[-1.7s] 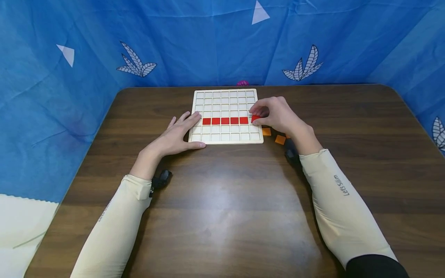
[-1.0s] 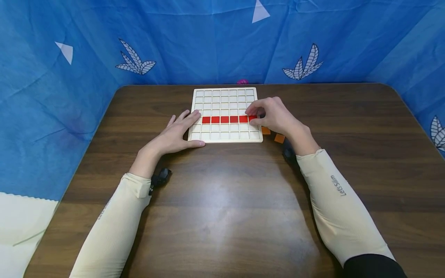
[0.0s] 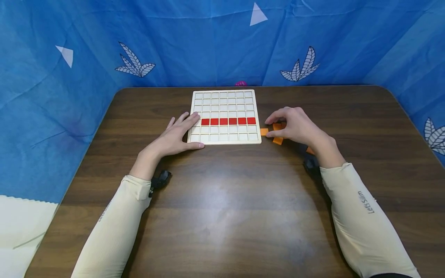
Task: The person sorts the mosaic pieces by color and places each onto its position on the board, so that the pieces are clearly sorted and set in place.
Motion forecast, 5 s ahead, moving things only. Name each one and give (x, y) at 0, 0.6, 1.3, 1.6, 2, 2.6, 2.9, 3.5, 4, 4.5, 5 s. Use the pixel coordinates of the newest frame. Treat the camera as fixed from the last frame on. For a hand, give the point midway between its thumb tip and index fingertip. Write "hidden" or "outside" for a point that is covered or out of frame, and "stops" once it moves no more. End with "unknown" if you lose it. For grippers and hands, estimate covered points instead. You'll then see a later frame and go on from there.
orange square tile: (264, 132) (266, 132) (258, 128) (246, 127) (231, 127) (211, 128) (207, 128) stops
right hand: (268, 129) (269, 132) (259, 128) (247, 128) (230, 128) (210, 129) (206, 129) (205, 129) (209, 132) (228, 133) (263, 130)

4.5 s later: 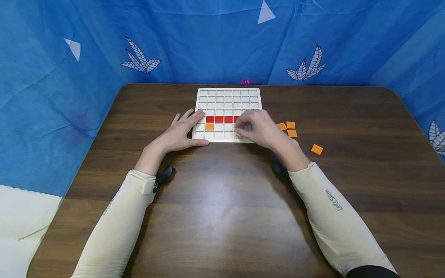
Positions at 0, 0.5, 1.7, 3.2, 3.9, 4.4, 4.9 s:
orange square tile: (282, 126) hidden (279, 131) (250, 122) (224, 125) (218, 129) (216, 129)
right hand: (235, 130) (270, 128) (280, 132) (248, 122) (222, 126) (215, 131) (215, 131)

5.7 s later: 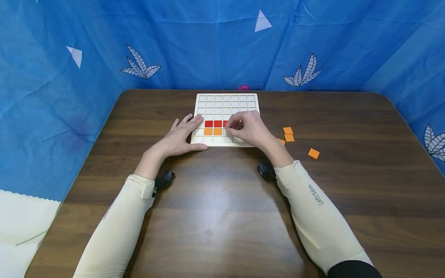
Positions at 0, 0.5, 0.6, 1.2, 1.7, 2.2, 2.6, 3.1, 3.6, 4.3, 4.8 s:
orange square tile: (282, 141) (282, 141) (282, 141) (282, 141) (282, 141) (278, 139) (274, 134) (256, 127) (236, 126) (230, 130) (227, 131)
right hand: (226, 131) (243, 126) (246, 126) (271, 131) (277, 141) (278, 138) (273, 133) (254, 126) (233, 127) (227, 131) (226, 133)

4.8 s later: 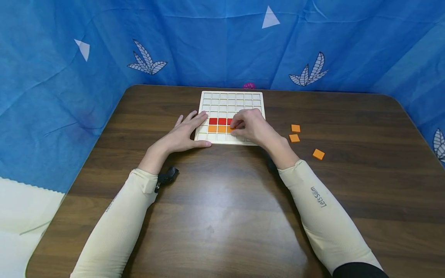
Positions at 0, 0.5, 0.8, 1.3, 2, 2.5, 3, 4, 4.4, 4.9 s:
orange square tile: (296, 128) (296, 128) (296, 128) (296, 128) (296, 128) (296, 128) (294, 126) (265, 120) (251, 121) (240, 127)
right hand: (231, 131) (233, 131) (245, 129) (269, 126) (295, 122) (296, 125) (295, 124) (263, 118) (248, 121) (238, 128)

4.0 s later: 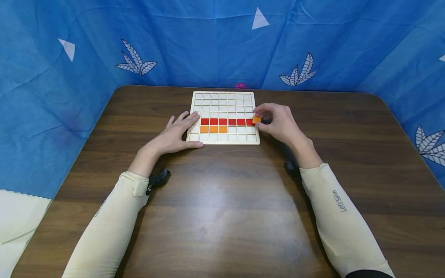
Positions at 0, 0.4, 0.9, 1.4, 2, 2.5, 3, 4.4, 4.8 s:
orange square tile: (257, 120) (243, 121) (232, 127) stops
orange square tile: (286, 137) (286, 137) (286, 137) (286, 137) (286, 137) (286, 137) (286, 137) (280, 130) (264, 128)
right hand: (255, 118) (240, 121) (230, 128) (230, 130) (245, 130) (277, 131) (291, 135) (283, 132) (267, 128)

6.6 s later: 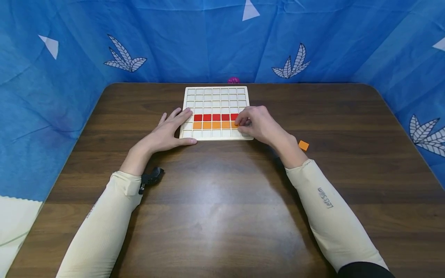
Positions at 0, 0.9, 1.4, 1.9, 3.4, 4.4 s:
orange square tile: (303, 145) (303, 145) (303, 145) (303, 145) (301, 142) (280, 128)
right hand: (236, 127) (247, 121) (266, 125) (296, 129) (304, 142) (282, 129)

